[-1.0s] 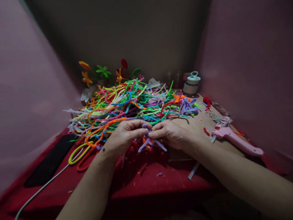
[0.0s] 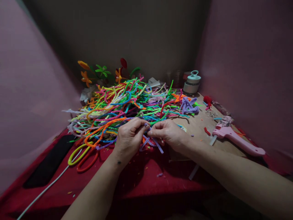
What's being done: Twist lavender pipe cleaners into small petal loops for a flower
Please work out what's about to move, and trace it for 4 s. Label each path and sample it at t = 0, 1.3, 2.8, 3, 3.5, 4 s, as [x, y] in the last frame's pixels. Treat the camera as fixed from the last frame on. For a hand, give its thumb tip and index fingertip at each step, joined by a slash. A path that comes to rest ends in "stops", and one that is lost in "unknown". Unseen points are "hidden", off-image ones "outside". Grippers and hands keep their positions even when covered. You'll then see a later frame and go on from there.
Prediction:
lavender pipe cleaner petal loop: [148, 133] [151, 124] [152, 126] [151, 123] [150, 125] [151, 128]
left hand: [148, 126]/[150, 128] [151, 129]/[149, 133] [152, 126]/[150, 130] [154, 128]/[153, 130] [151, 129]/[147, 133] [152, 132]/[149, 136]
right hand: [148, 134]/[156, 139] [151, 126]/[155, 127] [151, 124]/[155, 128] [151, 122]/[155, 126] [160, 120]/[155, 122] [158, 129]/[154, 122]

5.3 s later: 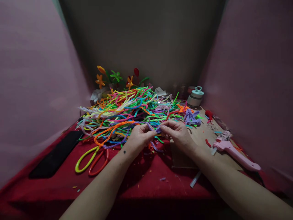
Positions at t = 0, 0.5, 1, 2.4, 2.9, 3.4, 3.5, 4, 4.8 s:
lavender pipe cleaner petal loop: [155, 130] [156, 131] [158, 130] [161, 130] [160, 126] [160, 128] [159, 127] [159, 127] [162, 128]
left hand: [158, 133]/[156, 136] [158, 133]/[156, 137] [159, 134]/[156, 138] [159, 135]/[162, 137] [162, 131]/[162, 133] [163, 132]/[162, 135] [162, 132]/[162, 135] [162, 131]/[162, 132] [159, 134]/[162, 134]
right hand: [162, 127]/[161, 130] [162, 128]/[160, 128] [161, 134]/[159, 128] [163, 133]/[164, 134] [164, 131]/[163, 129] [164, 125]/[164, 128] [163, 126]/[162, 127] [161, 128]/[159, 129] [161, 131]/[162, 134]

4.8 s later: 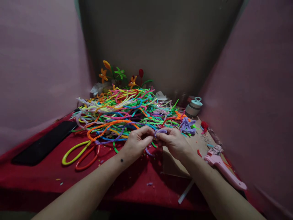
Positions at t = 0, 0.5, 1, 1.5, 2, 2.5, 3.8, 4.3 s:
lavender pipe cleaner petal loop: [157, 132] [158, 134] [159, 132] [156, 135] [161, 133] [159, 128] [150, 132] [147, 134]
left hand: [153, 137]/[156, 138] [155, 135]/[154, 139] [153, 138]/[152, 142] [151, 130]/[153, 138] [152, 140]/[152, 145] [154, 135]/[155, 142] [156, 134]/[151, 140] [151, 130]/[148, 136]
right hand: [156, 135]/[156, 138] [156, 136]/[155, 138] [155, 135]/[156, 139] [159, 133]/[159, 136] [156, 135]/[157, 138] [156, 132]/[154, 132] [150, 142]/[153, 146] [151, 146]/[153, 151]

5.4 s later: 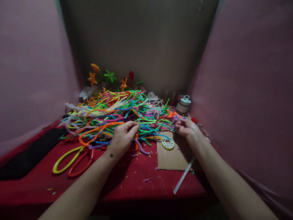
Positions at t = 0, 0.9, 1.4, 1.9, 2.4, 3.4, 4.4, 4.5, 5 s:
lavender pipe cleaner strand: [141, 148] [125, 138] [138, 125] [144, 125] [143, 121] [142, 126] [136, 126] [136, 126] [136, 129]
left hand: [140, 126]/[140, 129] [127, 131]/[130, 127] [134, 121]/[137, 125] [136, 121]/[139, 124] [134, 119]/[139, 121] [141, 125]/[143, 125] [129, 117]/[132, 119] stops
right hand: [178, 120]/[179, 118] [142, 135]/[140, 135] [149, 124]/[146, 123] [151, 120]/[150, 120] [152, 119]/[149, 121] [143, 130]/[145, 134] [139, 137]/[140, 138] [141, 135]/[140, 137] [142, 134]/[141, 137]

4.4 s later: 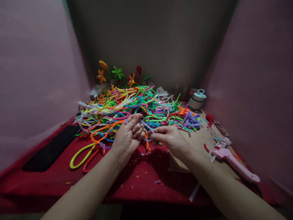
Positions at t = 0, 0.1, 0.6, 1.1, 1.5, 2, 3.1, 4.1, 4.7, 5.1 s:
lavender pipe cleaner strand: [146, 125] [146, 125] [146, 129] [146, 128] [145, 127] [147, 126] [153, 123] [144, 122] [145, 121] [146, 123]
left hand: [139, 115]/[141, 117] [138, 115]/[140, 117] [137, 115]/[140, 117] [136, 115]/[139, 116] [136, 114]/[139, 116] [140, 118]/[138, 109] [158, 134]/[158, 133] [153, 130]/[152, 131] [151, 126]/[149, 129] [146, 123]/[148, 128]
right hand: [150, 137]/[151, 138] [152, 135]/[151, 137] [153, 134]/[152, 137] [152, 138]/[152, 137] [149, 136]/[152, 142] [151, 134]/[155, 136] [156, 143]/[157, 148] [153, 134]/[153, 135] [152, 135]/[154, 137] [153, 134]/[157, 137]

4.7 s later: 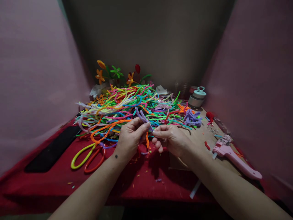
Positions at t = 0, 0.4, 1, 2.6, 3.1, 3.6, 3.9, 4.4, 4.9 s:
lavender pipe cleaner strand: [144, 120] [146, 121] [142, 121] [145, 128] [146, 126] [143, 131] [144, 131] [144, 139] [144, 141]
scissors with yellow and red handles: [92, 154] [92, 154] [92, 154] [90, 157] [107, 160] [130, 164] [137, 153] [135, 155] [136, 158]
left hand: [151, 125]/[148, 128] [146, 121]/[147, 127] [149, 125]/[151, 124] [84, 164]/[87, 161] unknown
right hand: [152, 133]/[154, 135] [153, 133]/[157, 135] [154, 130]/[154, 130] [160, 125]/[161, 123] [162, 125]/[163, 122] [158, 128]/[160, 127] [157, 131]/[158, 130] [155, 132]/[159, 131] [157, 134]/[158, 132]

